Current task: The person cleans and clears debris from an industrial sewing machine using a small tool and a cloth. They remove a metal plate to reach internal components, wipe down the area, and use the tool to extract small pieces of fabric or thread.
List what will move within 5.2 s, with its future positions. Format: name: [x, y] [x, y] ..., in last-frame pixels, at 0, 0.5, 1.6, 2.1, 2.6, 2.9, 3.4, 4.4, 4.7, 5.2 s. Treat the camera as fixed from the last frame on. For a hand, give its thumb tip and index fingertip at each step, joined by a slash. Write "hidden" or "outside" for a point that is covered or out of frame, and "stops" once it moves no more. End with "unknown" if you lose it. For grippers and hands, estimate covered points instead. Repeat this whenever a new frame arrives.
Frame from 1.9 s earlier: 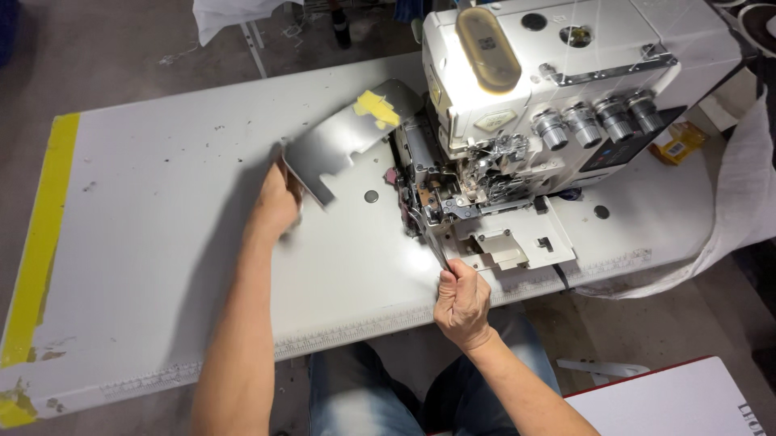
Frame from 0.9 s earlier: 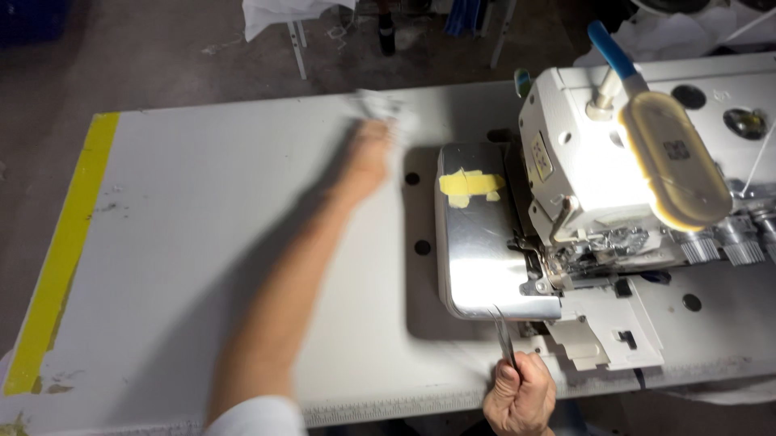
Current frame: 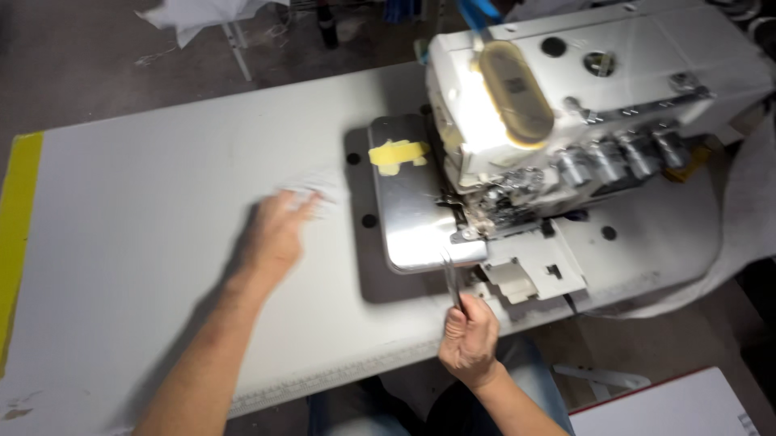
small white cloth: [309, 194] [431, 189] [330, 252] [425, 181] [424, 180] [390, 180] [396, 186] [393, 146] [375, 125] [396, 148]
metal tweezers: [453, 288] [464, 286] [465, 279] [457, 280] [461, 283] [455, 282] [450, 281] [433, 281] [434, 280] [426, 275]
left hand: [285, 222]/[317, 197] [420, 213]/[438, 198] [331, 225]/[305, 215] [441, 204]/[441, 185] [425, 175]/[419, 184] [372, 174]/[375, 165] [381, 213]/[397, 203] [414, 127]/[419, 75] [409, 126]/[429, 92] [430, 157]/[414, 77]
right hand: [454, 316]/[463, 295] [472, 314]/[466, 298] [474, 315]/[467, 302] [463, 312]/[467, 296] [463, 314]/[465, 302] [460, 313]/[462, 301] [453, 312]/[455, 300] [446, 313]/[447, 300] [441, 309]/[442, 298] [442, 307]/[444, 294]

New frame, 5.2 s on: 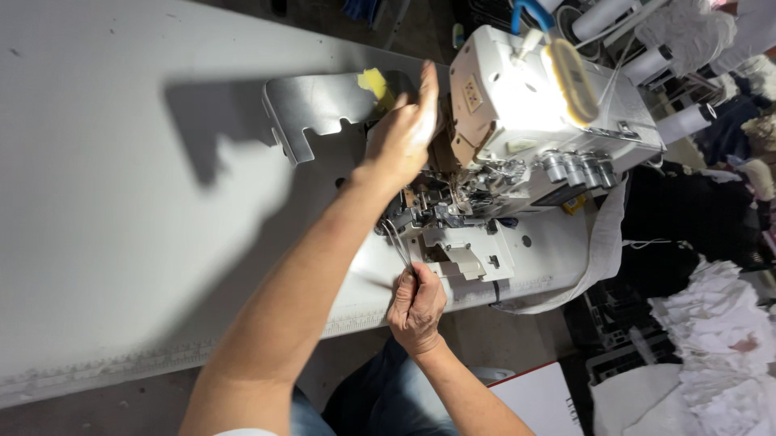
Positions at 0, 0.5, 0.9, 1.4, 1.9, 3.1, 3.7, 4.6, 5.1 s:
small white cloth: [388, 123] [408, 150] [410, 147] [411, 159] [385, 148] [378, 144] [374, 145] [368, 144] [358, 152]
metal tweezers: [399, 246] [461, 219] [440, 174] [438, 185] [422, 189] [420, 189] [401, 152] [402, 137] [404, 164]
left hand: [411, 143]/[426, 63] [404, 157]/[422, 147] [407, 154]/[423, 114] [409, 170]/[430, 156] [382, 150]/[385, 142] [369, 156]/[367, 149] [367, 157]/[364, 147] [362, 153]/[365, 149] [346, 150]/[349, 144]
right hand: [410, 278]/[413, 265] [467, 262]/[468, 245] [435, 212]/[441, 178] [437, 234]/[449, 198] [423, 247]/[433, 196] [407, 215]/[408, 195] [405, 178]/[416, 155] [397, 174]/[405, 143] [412, 196]/[412, 171]

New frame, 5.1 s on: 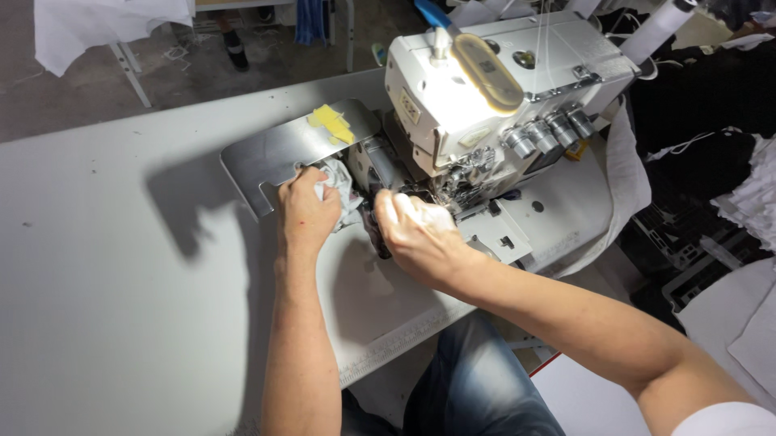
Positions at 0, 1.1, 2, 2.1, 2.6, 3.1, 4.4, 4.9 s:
small white cloth: [337, 188] [319, 241] [287, 277] [318, 269] [337, 216] [376, 213] [333, 247] [415, 305]
metal tweezers: [376, 191] [402, 233] [361, 168] [360, 172] [376, 154] [406, 159] [381, 195] [416, 236]
left hand: [326, 191]/[326, 183] [298, 258]/[301, 250] [267, 282]/[278, 259] [302, 262]/[317, 241] [373, 165]/[365, 155] [398, 161]/[399, 153] [363, 199]/[377, 189] [419, 279]/[419, 255]
right hand: [394, 218]/[385, 195] [423, 253]/[400, 256] [340, 175]/[329, 175] [341, 182]/[326, 178] [380, 186]/[364, 172] [423, 265]/[413, 258] [423, 274]/[416, 268] [432, 271]/[402, 256]

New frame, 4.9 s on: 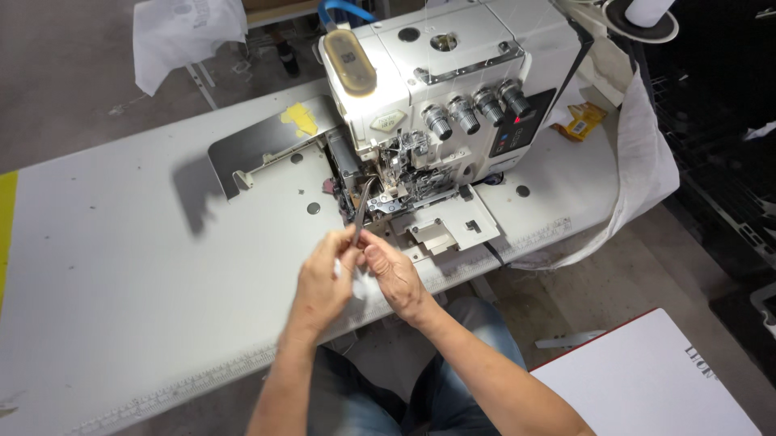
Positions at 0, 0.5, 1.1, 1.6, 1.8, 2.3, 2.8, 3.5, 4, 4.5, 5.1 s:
small white cloth: [354, 279] [337, 269] [320, 259] [331, 224] [352, 267] [119, 201] [72, 175] [343, 168] [367, 195] [320, 230] [337, 213]
metal tweezers: [360, 216] [371, 221] [377, 228] [385, 241] [386, 243] [394, 251] [392, 255] [380, 251] stops
left hand: [360, 255]/[362, 234] [324, 264]/[308, 229] [313, 282]/[339, 266] [349, 236]/[344, 211] [354, 284]/[364, 264] [135, 212]/[117, 205] [84, 189]/[97, 191] [358, 178]/[360, 168] [356, 195]/[372, 191] [301, 244]/[319, 238] [321, 229]/[335, 231]
right hand: [369, 248]/[353, 234] [375, 240]/[366, 254] [386, 246]/[383, 260] [394, 248]/[399, 262] [397, 254]/[399, 262] [403, 261]/[402, 258] [401, 263]/[403, 256] [396, 268]/[399, 267] [403, 270]/[403, 268] [401, 270]/[403, 268] [397, 268]/[401, 268]

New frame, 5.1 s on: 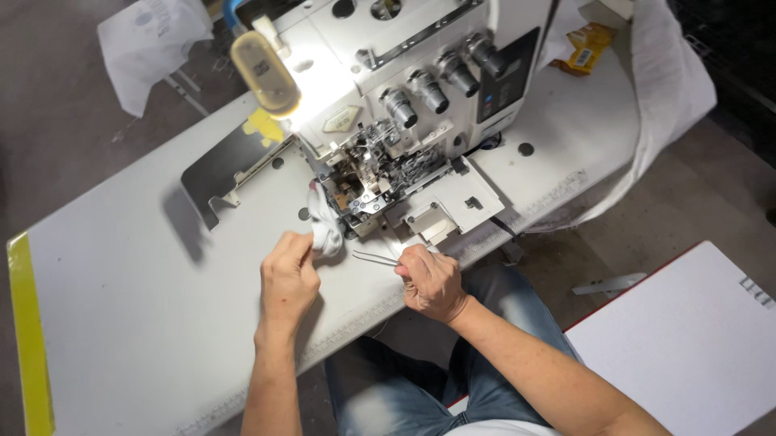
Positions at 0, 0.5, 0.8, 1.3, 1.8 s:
small white cloth: [323, 224] [334, 220] [267, 249] [255, 266] [255, 266]
metal tweezers: [377, 259] [372, 261] [366, 254] [305, 234] [327, 224]
left hand: [310, 244]/[324, 243] [323, 229]/[338, 221] [282, 293]/[282, 272] [296, 300]/[277, 293] [292, 304]/[277, 296]
right hand: [394, 272]/[400, 268] [390, 275]/[392, 267] [396, 274]/[367, 257] [353, 256]/[329, 240] [325, 224]/[315, 218]

